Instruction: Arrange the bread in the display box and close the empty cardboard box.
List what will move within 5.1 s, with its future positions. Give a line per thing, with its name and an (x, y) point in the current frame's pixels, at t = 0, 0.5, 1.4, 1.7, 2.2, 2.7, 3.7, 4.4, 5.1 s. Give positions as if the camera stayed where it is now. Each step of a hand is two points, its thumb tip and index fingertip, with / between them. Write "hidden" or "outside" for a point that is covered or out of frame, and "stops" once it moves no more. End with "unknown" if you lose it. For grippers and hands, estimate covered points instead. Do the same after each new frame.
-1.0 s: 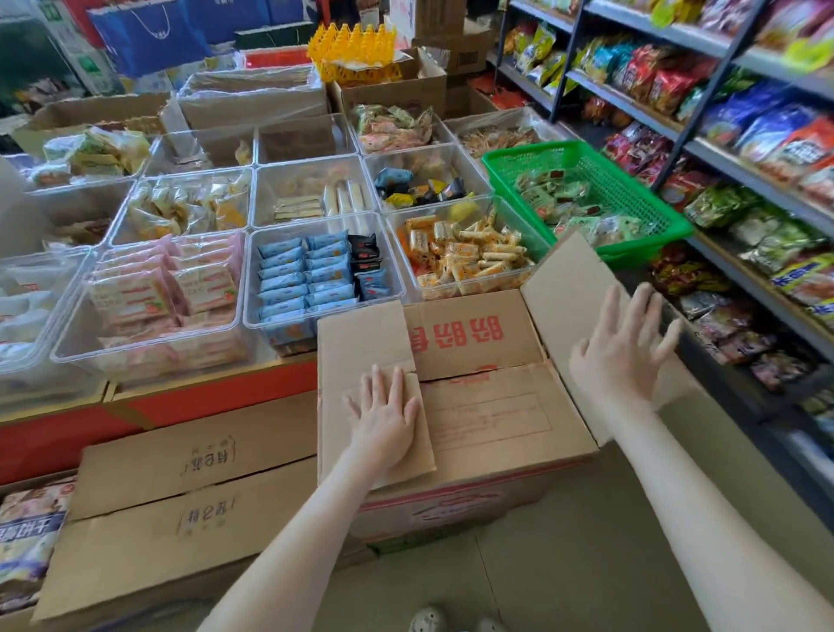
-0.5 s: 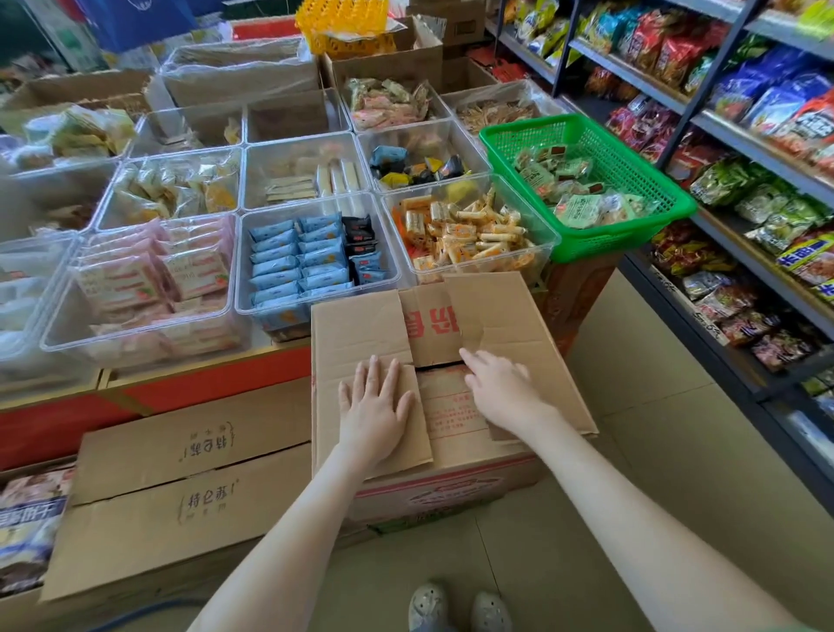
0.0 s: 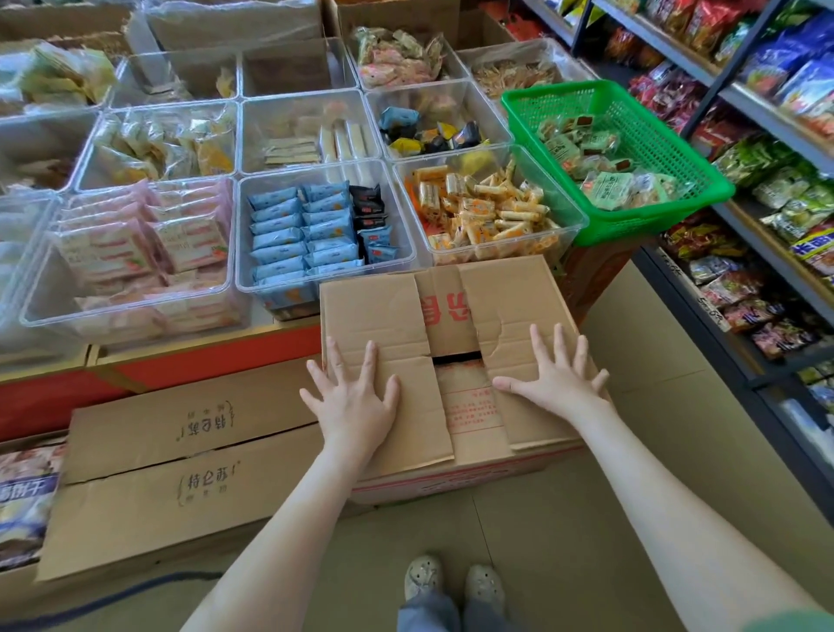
brown cardboard box with red print: (451, 369) (456, 371) (446, 390) (389, 419) outside outside outside outside outside
left hand: (395, 375)/(370, 339) (397, 374)/(372, 336) (354, 396)/(293, 372) (264, 429)/(185, 400) outside outside unknown
right hand: (493, 379)/(534, 327) (499, 377)/(526, 326) (500, 353)/(530, 297) (440, 366)/(478, 295) (7, 586)/(76, 451) outside outside outside outside

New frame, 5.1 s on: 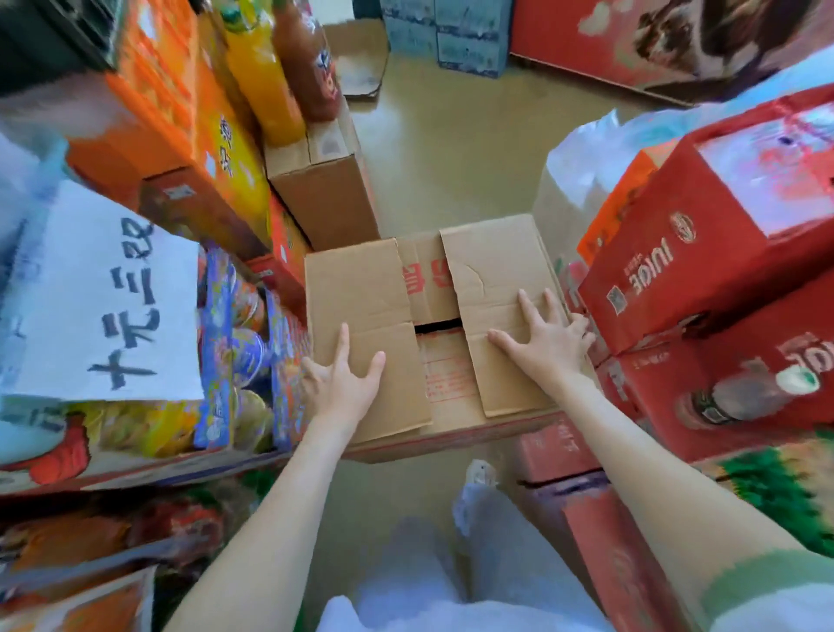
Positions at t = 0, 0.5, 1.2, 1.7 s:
brown cardboard box with red print: (438, 334) (454, 212) (488, 244) (508, 249)
left hand: (382, 352)/(341, 324) (414, 212)/(393, 191) (457, 242)/(455, 207) (475, 235)/(492, 219)
right hand: (491, 330)/(521, 290) (491, 224)/(529, 203) (501, 271)/(542, 266) (509, 284)/(542, 285)

